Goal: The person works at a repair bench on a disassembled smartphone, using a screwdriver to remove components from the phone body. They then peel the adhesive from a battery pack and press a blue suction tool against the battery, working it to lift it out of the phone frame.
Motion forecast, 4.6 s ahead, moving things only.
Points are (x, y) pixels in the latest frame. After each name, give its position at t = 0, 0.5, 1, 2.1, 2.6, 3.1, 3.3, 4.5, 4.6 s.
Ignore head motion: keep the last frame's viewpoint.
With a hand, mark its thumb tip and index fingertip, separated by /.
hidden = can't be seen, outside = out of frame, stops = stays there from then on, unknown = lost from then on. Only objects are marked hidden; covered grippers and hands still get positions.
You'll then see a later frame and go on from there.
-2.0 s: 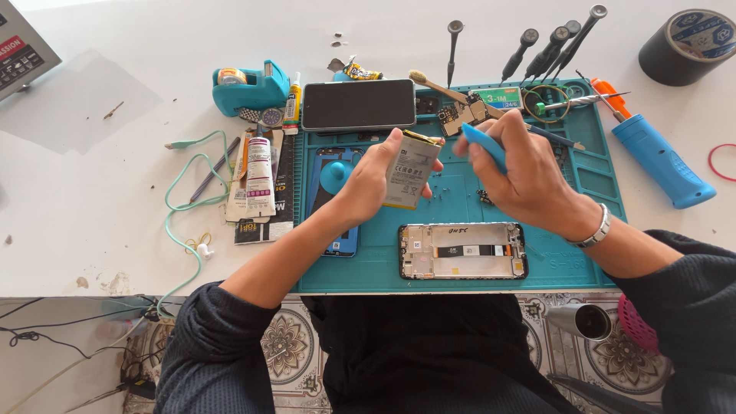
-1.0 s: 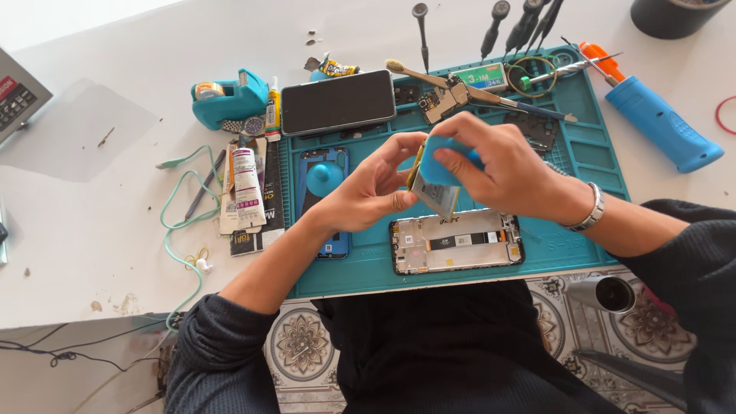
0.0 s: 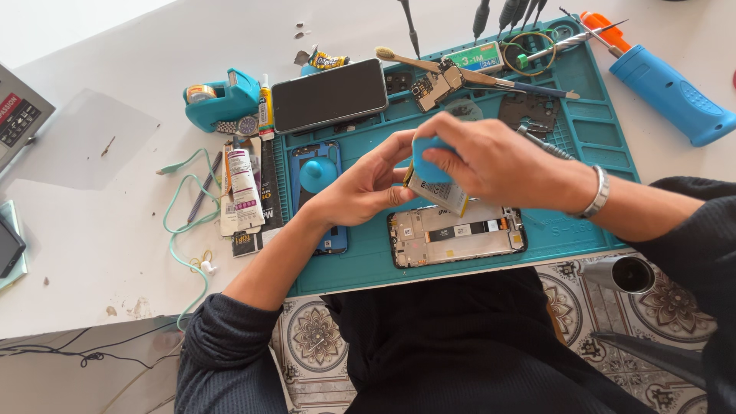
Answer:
right hand: (428, 159)/(425, 136) (424, 157)/(411, 131) (428, 159)/(408, 131) (429, 160)/(411, 133) (429, 161)/(412, 136) (429, 169)/(410, 143) (429, 162)/(413, 137) stops

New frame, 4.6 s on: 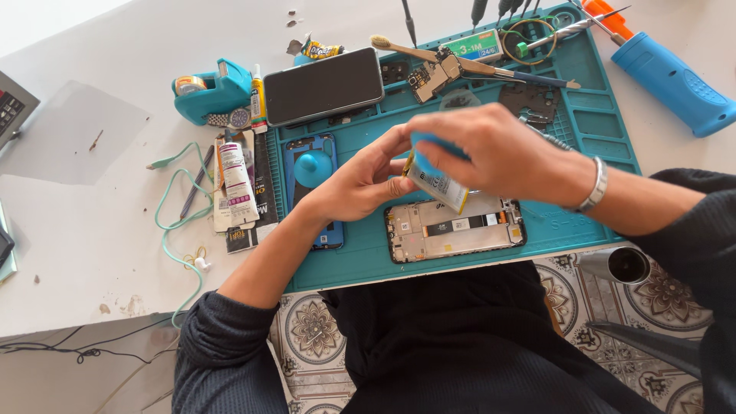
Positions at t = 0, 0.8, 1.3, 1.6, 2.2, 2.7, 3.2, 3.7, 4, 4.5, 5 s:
left hand: (415, 183)/(430, 126) (415, 185)/(429, 127) (416, 185)/(430, 127) (415, 184)/(430, 126) (415, 185)/(429, 127) (416, 185)/(432, 129) (414, 185)/(429, 126) (399, 166)/(424, 129) stops

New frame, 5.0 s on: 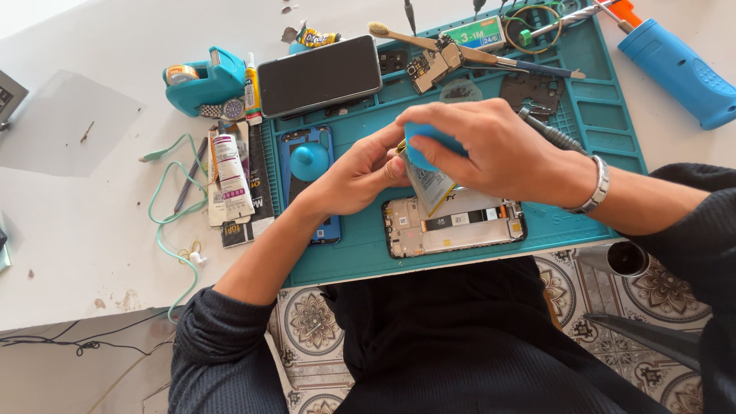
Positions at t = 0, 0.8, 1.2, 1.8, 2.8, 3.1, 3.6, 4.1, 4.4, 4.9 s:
flat blue plastic pry tool: (431, 145) (433, 143) (434, 146) (433, 146) (436, 141) (445, 133) (440, 149) (446, 142) (451, 135) (446, 147)
left hand: (400, 162)/(429, 126) (403, 164)/(429, 129) (401, 167)/(430, 126) (401, 164)/(428, 115) (405, 170)/(431, 118) (406, 168)/(433, 120) (412, 174)/(436, 123) (417, 175)/(437, 118) stops
right hand: (417, 147)/(404, 120) (417, 143)/(404, 115) (419, 145)/(407, 120) (419, 146)/(412, 122) (421, 139)/(421, 118) (427, 130)/(426, 112) (422, 146)/(422, 128) (426, 140)/(428, 121) (428, 132)/(429, 117) (427, 140)/(429, 125)

